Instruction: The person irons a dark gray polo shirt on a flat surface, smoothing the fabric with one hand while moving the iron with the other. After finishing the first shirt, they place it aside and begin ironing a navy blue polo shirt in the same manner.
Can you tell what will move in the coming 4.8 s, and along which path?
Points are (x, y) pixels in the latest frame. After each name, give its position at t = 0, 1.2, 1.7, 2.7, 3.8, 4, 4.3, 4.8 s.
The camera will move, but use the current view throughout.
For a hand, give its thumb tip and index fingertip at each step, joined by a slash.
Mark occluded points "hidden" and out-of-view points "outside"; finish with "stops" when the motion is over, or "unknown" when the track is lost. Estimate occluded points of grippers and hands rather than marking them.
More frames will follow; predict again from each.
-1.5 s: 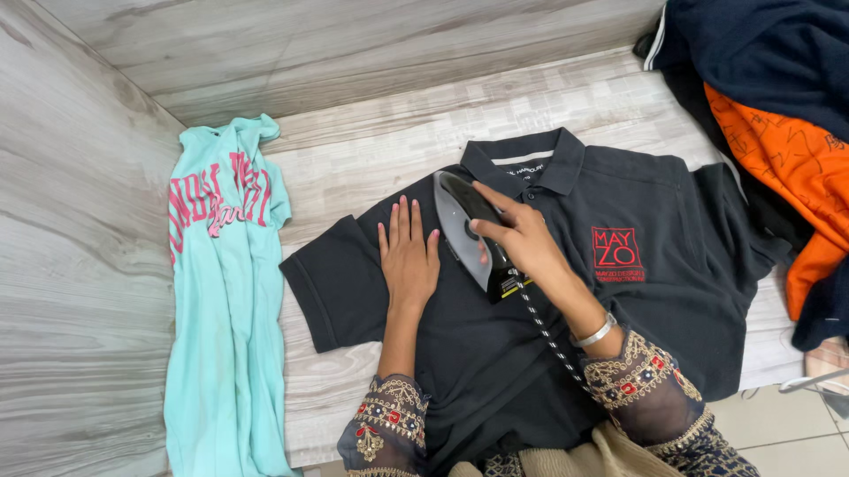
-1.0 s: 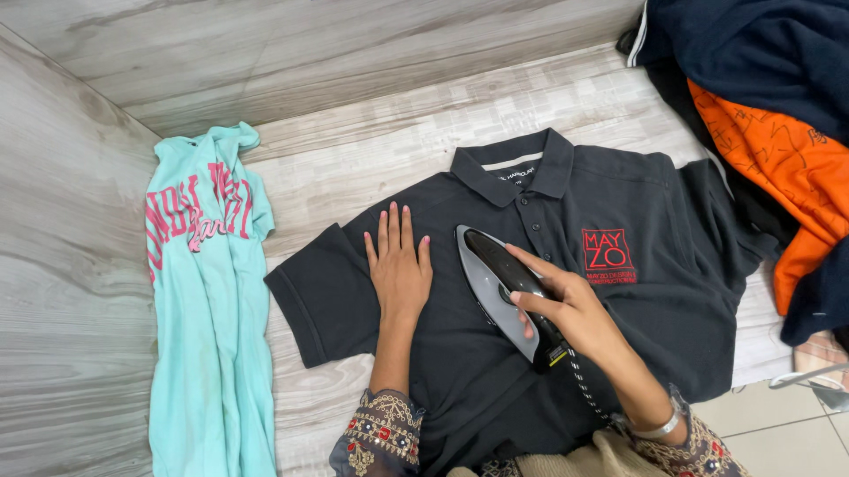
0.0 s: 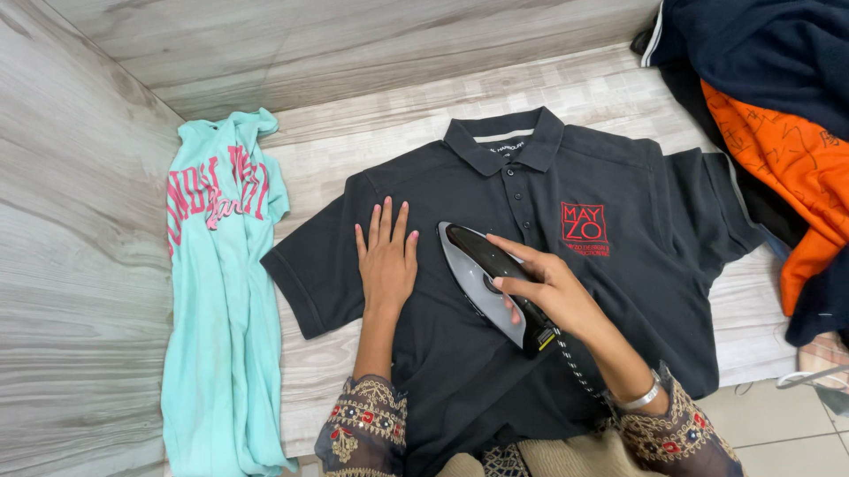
black and gray iron: (495, 288) (440, 254) (468, 295) (502, 325) (568, 254) (619, 261) (564, 240) (563, 146)
left hand: (414, 233)/(404, 205) (377, 231)/(360, 204) (384, 236)/(373, 211) (387, 226)/(367, 206) (413, 232)/(400, 203) (415, 227)/(399, 198) (504, 191)/(485, 156) (509, 187)/(494, 153)
right hand: (496, 285)/(484, 237) (435, 252)/(430, 209) (470, 296)/(455, 250) (505, 313)/(482, 270) (582, 251)/(564, 209) (630, 260)/(621, 213) (574, 233)/(572, 190) (566, 128)/(565, 95)

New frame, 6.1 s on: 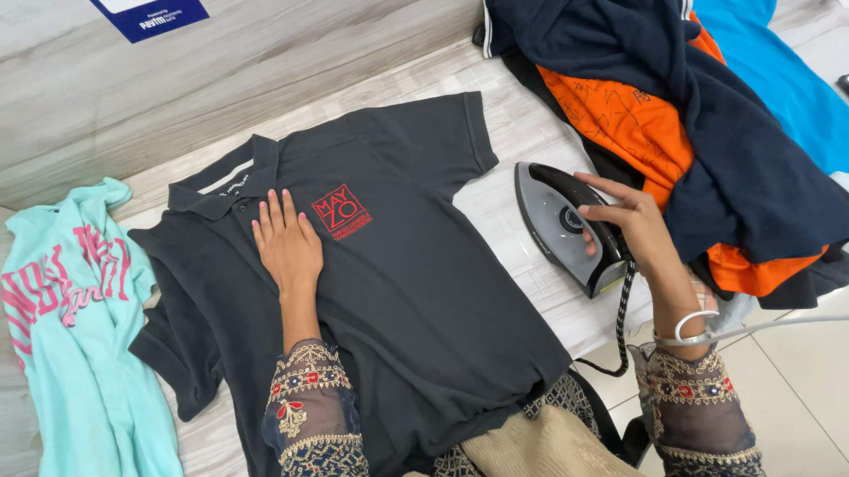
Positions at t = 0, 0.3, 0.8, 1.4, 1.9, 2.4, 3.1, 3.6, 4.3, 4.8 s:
black and gray iron: (573, 227) (576, 202) (591, 199) stops
dark gray polo shirt: (352, 291) (354, 301) (338, 309) (365, 314) (358, 273) (377, 281) (373, 279) (379, 278) (379, 278) (360, 265)
left hand: (303, 215)/(285, 191) (305, 241)/(283, 217) (255, 310)/(226, 290) (285, 301)/(254, 277) (256, 229)/(222, 206) (232, 198)/(198, 175) (224, 189)/(192, 173) (266, 265)/(225, 249) (310, 303)/(271, 281) (244, 420)/outside
right hand: (587, 215)/(577, 177) (579, 179)/(585, 138) (368, 218)/(361, 184) (430, 231)/(430, 196) (399, 167)/(399, 133) (391, 131)/(394, 97) (384, 120)/(396, 93) (423, 180)/(424, 143) (412, 234)/(411, 192) (444, 256)/(436, 222)

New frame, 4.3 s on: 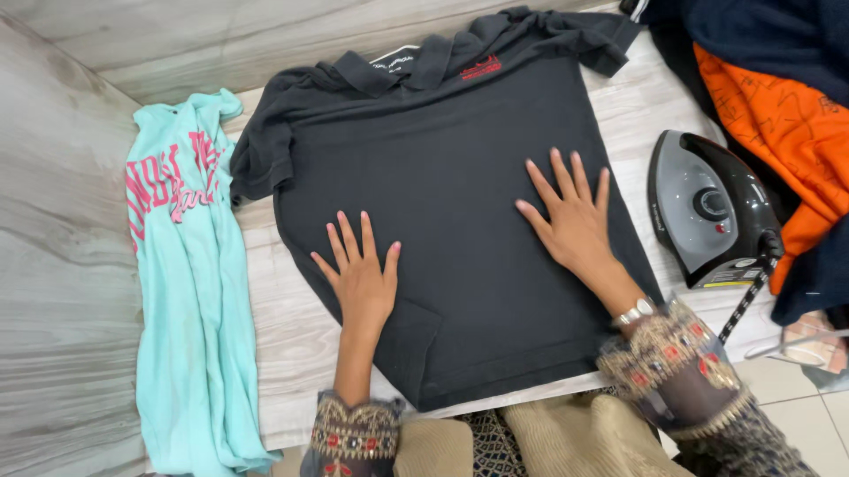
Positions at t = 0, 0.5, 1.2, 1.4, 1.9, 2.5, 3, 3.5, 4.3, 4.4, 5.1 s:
black and gray iron: (711, 208) (711, 208) (711, 208) (711, 208) (711, 208) (711, 208) (711, 208) (711, 208) (711, 208) (711, 208) (689, 201)
dark gray polo shirt: (454, 205) (454, 224) (462, 231) (459, 230) (464, 222) (472, 214) (481, 211) (471, 201) (469, 194) (468, 196) (459, 219)
left hand: (395, 247)/(364, 216) (315, 338)/(298, 386) (376, 340)/(369, 371) (324, 390)/(326, 419) (424, 217)/(394, 184) (428, 216)/(406, 182) (441, 209)/(420, 177) (660, 366)/(662, 345) (660, 379)/(662, 371) (660, 380)/(666, 370) (539, 226)/(550, 219)
right hand: (518, 205)/(530, 159) (547, 237)/(547, 198) (555, 254)/(559, 215) (549, 256)/(553, 217) (560, 273)/(565, 228) (624, 234)/(626, 192) (692, 289)/(682, 256) (700, 378)/(704, 299) (679, 317)/(695, 260) (638, 301)/(649, 249) (725, 202)/(773, 161)

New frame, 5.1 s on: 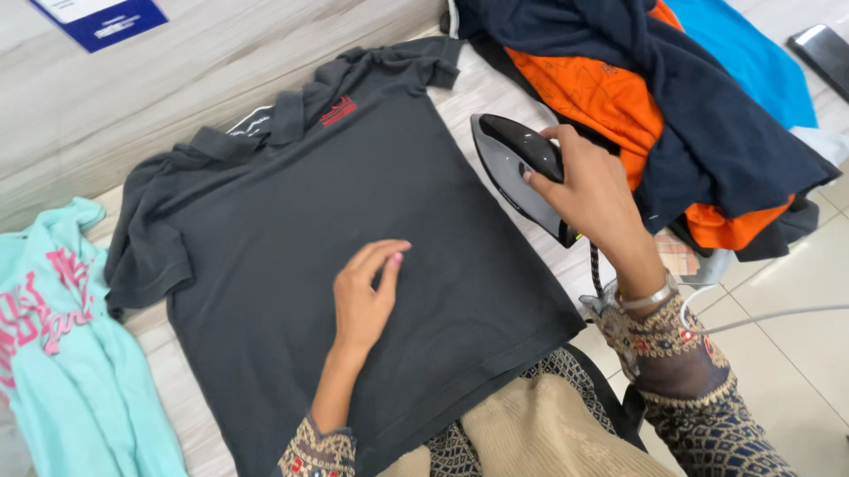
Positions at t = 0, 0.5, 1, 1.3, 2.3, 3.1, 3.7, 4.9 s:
black and gray iron: (528, 172) (349, 279) (356, 219) (397, 195) (388, 268) (497, 206) (456, 248) (496, 202)
left hand: (396, 255)/(404, 244) (254, 255)/(258, 230) (288, 247)/(274, 222) (322, 249)/(295, 226) (300, 246)/(290, 219) (334, 248)/(328, 219) (324, 241)/(317, 212) (320, 283)/(301, 254)
right hand: (531, 178)/(549, 135) (336, 290)/(309, 243) (325, 224)/(306, 172) (382, 196)/(358, 153) (370, 280)/(344, 229) (484, 211)/(480, 160) (446, 259)/(431, 206) (479, 214)/(471, 162)

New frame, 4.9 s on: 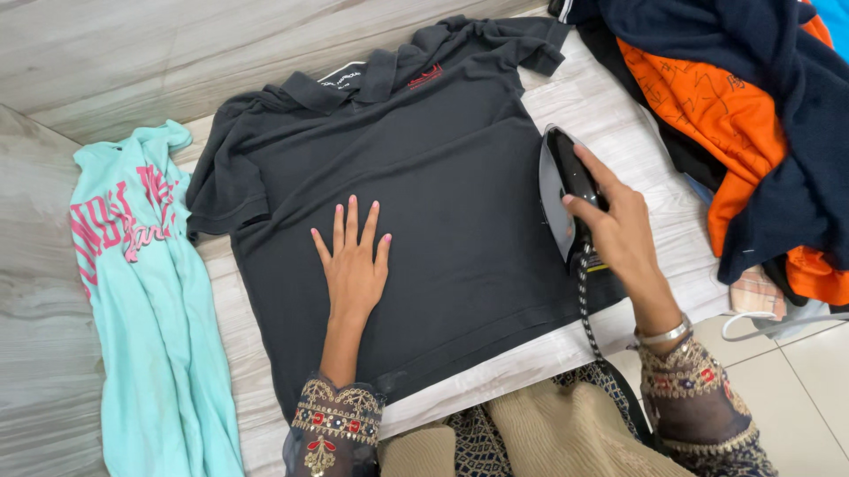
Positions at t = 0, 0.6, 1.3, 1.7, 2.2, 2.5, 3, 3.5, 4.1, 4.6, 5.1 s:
black and gray iron: (572, 199) (461, 272) (440, 301) (578, 245) (437, 307) (541, 258) (456, 301) (578, 276) (570, 188) (452, 284) (588, 230)
dark gray polo shirt: (405, 212) (405, 212) (405, 212) (405, 212) (405, 212) (405, 212) (405, 212) (405, 212) (398, 180) stops
left hand: (387, 238)/(375, 206) (368, 236)/(358, 206) (369, 236)/(362, 208) (374, 236)/(366, 207) (368, 235)/(365, 208) (368, 236)/(365, 208) (367, 236)/(365, 209) (370, 237)/(364, 209) (385, 200)/(365, 170) (363, 236)/(361, 214) (365, 237)/(365, 216)
right hand: (572, 206)/(577, 150) (472, 282)/(457, 225) (451, 317)/(427, 257) (585, 253)/(585, 194) (449, 322)/(422, 264) (554, 273)/(548, 213) (472, 330)/(448, 266) (590, 296)/(585, 234) (591, 185)/(581, 134) (468, 301)/(444, 242) (605, 237)/(604, 179)

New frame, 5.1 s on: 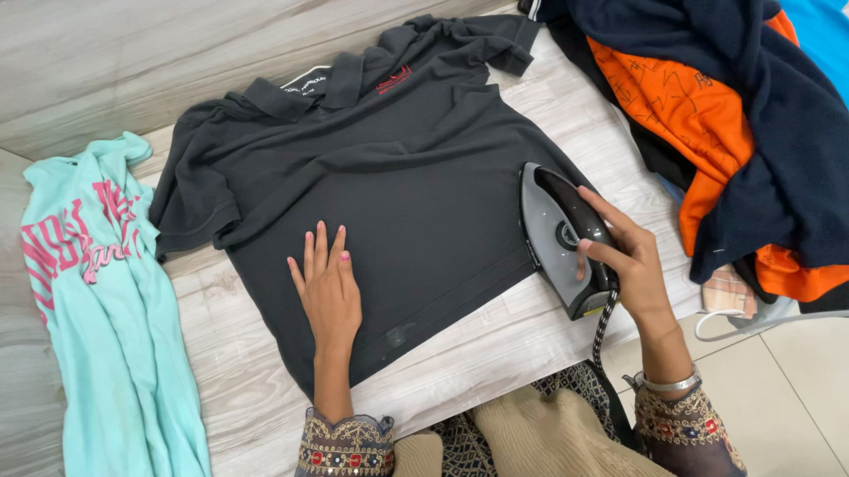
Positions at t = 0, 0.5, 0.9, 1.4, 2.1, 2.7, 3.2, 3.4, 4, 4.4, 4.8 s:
black and gray iron: (566, 238) (410, 320) (552, 228) (584, 184) (454, 265) (418, 279) (375, 335) (372, 359) (449, 377) (479, 290) (411, 309)
dark gray polo shirt: (378, 199) (378, 199) (378, 199) (378, 199) (378, 199) (378, 199) (378, 199) (378, 199) (378, 199) (377, 207) (375, 239)
left hand: (342, 253)/(342, 230) (334, 255)/(337, 233) (352, 252)/(340, 225) (358, 253)/(336, 226) (316, 322)/(297, 292) (293, 292)/(298, 263) (278, 277)/(292, 250) (284, 280)/(291, 253) (325, 300)/(298, 273) (424, 290)/(417, 259) (362, 350)/(333, 312)
right hand: (583, 245)/(580, 187) (426, 336)/(389, 281) (565, 233)/(559, 179) (586, 181)/(599, 126) (464, 273)/(452, 217) (436, 293)/(412, 236) (399, 338)/(345, 314) (404, 364)/(340, 350) (496, 381)/(432, 358) (529, 302)/(491, 245) (441, 320)/(403, 267)

